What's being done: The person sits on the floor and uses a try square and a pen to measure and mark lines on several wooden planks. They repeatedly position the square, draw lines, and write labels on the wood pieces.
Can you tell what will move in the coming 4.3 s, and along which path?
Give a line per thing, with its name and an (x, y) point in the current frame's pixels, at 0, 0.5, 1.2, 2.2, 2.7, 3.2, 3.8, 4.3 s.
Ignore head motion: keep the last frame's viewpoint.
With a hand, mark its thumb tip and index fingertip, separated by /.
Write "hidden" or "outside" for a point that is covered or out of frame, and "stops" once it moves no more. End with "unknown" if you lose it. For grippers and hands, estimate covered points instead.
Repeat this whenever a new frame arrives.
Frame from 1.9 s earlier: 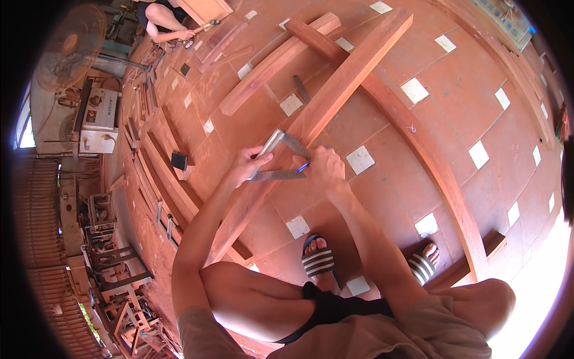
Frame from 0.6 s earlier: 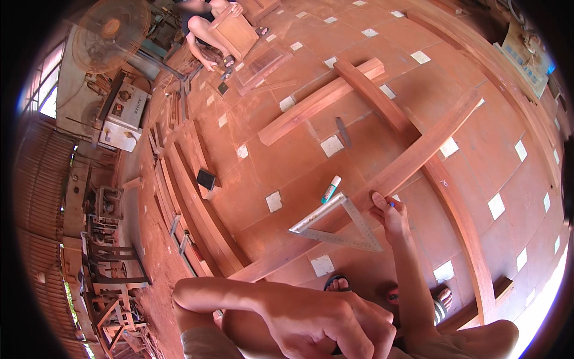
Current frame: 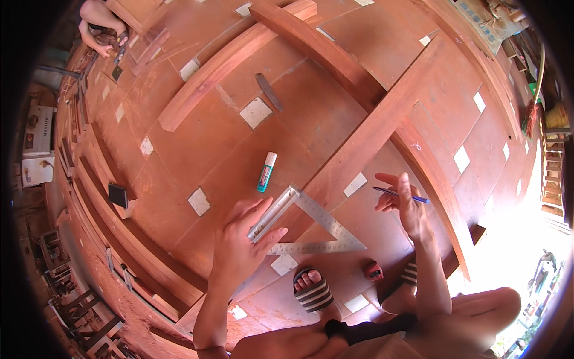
metal triangular try square: (300, 226) (289, 259) (301, 254) (303, 252) (300, 252) (311, 239) stops
blue striped pen: (401, 195) (402, 192) (333, 227) (328, 224) (345, 238) (360, 211) (352, 205) (349, 204)
left hand: (282, 227)/(269, 201) (262, 249)/(258, 228) (269, 244)/(264, 220) (268, 242)/(264, 219) (268, 243)/(264, 220) (281, 228)/(277, 205) (285, 227)/(280, 200) (285, 227)/(280, 200)
right hand: (407, 172)/(377, 184) (395, 182)/(389, 177) (311, 227)/(309, 216) (310, 225)/(305, 214) (324, 236)/(317, 227) (337, 208)/(332, 199) (329, 205)/(326, 197) (328, 205)/(324, 195)

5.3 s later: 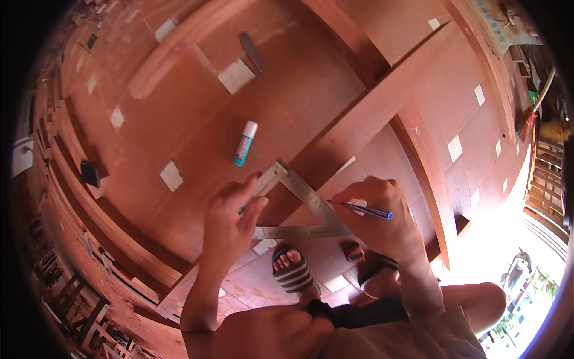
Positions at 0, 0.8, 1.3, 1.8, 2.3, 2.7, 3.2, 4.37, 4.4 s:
metal triangular try square: (291, 205) (351, 198) (348, 213) (257, 244) (245, 201) (252, 196) stops
blue striped pen: (361, 209) (409, 197) (403, 208) (322, 238) (299, 231) (315, 230) outside (378, 280) (381, 269)
long wooden plank labeled T1D: (321, 159) (300, 154) (275, 130) (287, 156) stops
left hand: (264, 199)/(261, 177) (312, 154)/(292, 142) (302, 130)/(268, 103) (281, 236)/(275, 192) (233, 175)/(223, 149) (244, 172)/(235, 152) (245, 170)/(230, 150) (244, 175)/(230, 161) (244, 177)/(231, 162)
right hand: (342, 204)/(340, 197) (392, 187)/(398, 189) (388, 198)/(392, 196) (285, 242)/(276, 259) (279, 213)/(259, 222) (297, 217)/(293, 210) outside (402, 277)/(328, 271) (403, 264)/(335, 249)

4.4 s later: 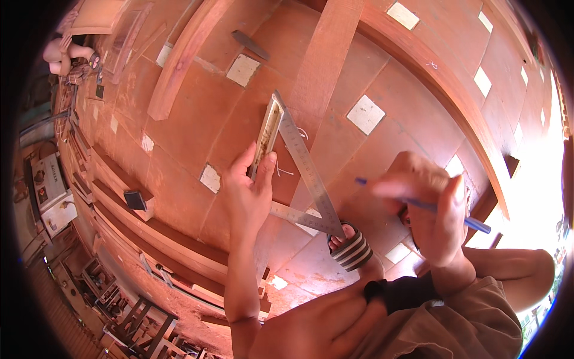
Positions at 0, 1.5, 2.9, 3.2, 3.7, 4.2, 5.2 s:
blue striped pen: (423, 205) (342, 119) (346, 131) (323, 78) (331, 103) (385, 128) (350, 136)
left hand: (273, 151)/(260, 144) (274, 157)/(265, 140) (275, 150)/(266, 143) (275, 149)/(265, 139) (272, 148)/(262, 135) (273, 146)/(256, 133) (272, 145)/(257, 131)
right hand: (446, 190)/(367, 193) (313, 114)/(311, 103) (319, 130)/(316, 123) (307, 96)/(311, 98) (306, 107)/(300, 103) (352, 129)/(347, 119) (321, 133)/(317, 122)

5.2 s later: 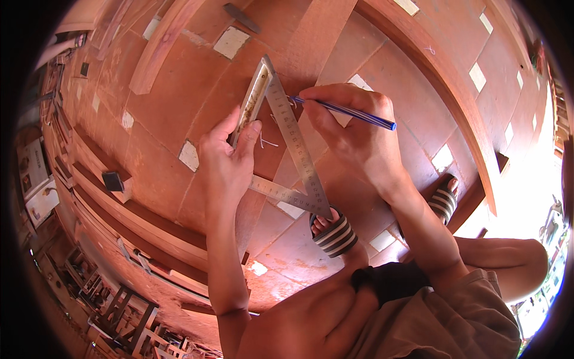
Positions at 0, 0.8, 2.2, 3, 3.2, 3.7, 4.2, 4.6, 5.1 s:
metal triangular try square: (274, 145) (274, 148) (193, 269) (271, 194) stops
blue striped pen: (343, 110) (339, 125) (355, 84) (394, 109) (373, 125) (336, 153) (334, 151) (333, 148) (348, 145)
long wooden plank labeled T1D: (296, 86) (296, 86) (325, 134) (313, 147) stops
left hand: (257, 119)/(241, 106) (255, 120)/(241, 107) (234, 317)/(201, 275) (315, 213)/(313, 192) (315, 213)/(315, 191) (318, 219)/(314, 190) (316, 222)/(313, 191) (317, 219)/(314, 189) (315, 213)/(314, 190)
right hand: (311, 105)/(308, 95) (313, 123)/(307, 112) (358, 131)/(334, 82) (373, 107)/(353, 87) (345, 130)/(335, 120) (308, 166)/(301, 158) (309, 166)/(300, 156) (308, 164)/(299, 156) (321, 158)/(318, 152)

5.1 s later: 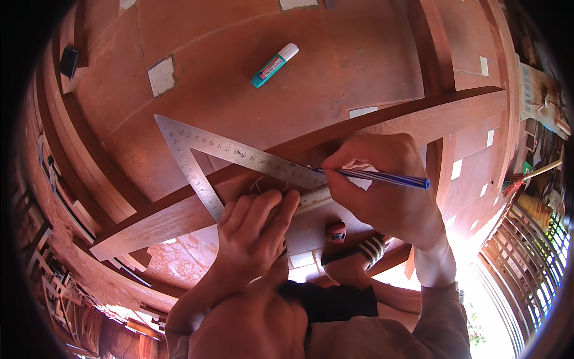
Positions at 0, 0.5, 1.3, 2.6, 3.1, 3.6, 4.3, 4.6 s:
metal triangular try square: (238, 169) (243, 172) (237, 175) (237, 172) (239, 172) (239, 171) (239, 170) (164, 100)
blue striped pen: (370, 176) (379, 123) (422, 189) (370, 171) (393, 166) (359, 144) (405, 173) (455, 181)
left hand: (279, 216)/(294, 194) (279, 212)/(290, 192) (276, 209)/(284, 190) (279, 211)/(287, 191) (277, 210)/(286, 190) (277, 211)/(287, 190) (279, 214)/(286, 195) (185, 135)/(182, 108)
right hand: (332, 170)/(335, 163) (333, 139)/(327, 130) (393, 191)/(391, 184) (331, 174)/(332, 161) (357, 173)/(360, 168) (329, 162)/(331, 158) (371, 180)/(373, 172) (435, 174)/(430, 161)

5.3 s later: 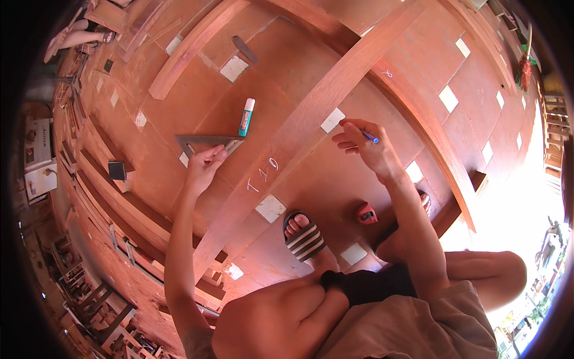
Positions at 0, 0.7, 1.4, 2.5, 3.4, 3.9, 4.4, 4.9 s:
metal triangular try square: (206, 147) (212, 149) (212, 149) (212, 149) (212, 149) (210, 167) (276, 225) (291, 82)
blue striped pen: (366, 135) (321, 143) (171, 156) (341, 54) (337, 54) (400, 58) (399, 95) (378, 109)
long wooden plank labeled T1D: (283, 147) (286, 132) hidden (207, 195) (244, 172) (250, 148) stops
left hand: (226, 152)/(224, 148) (277, 148)/(270, 151) unknown
right hand: (346, 123)/(340, 125) (298, 134)/(298, 135) (154, 207)/(148, 138) (338, 87)/(320, 49) (345, 81)/(322, 50) (408, 87)/(380, 48) (394, 108)/(386, 81) (359, 116)/(359, 88)

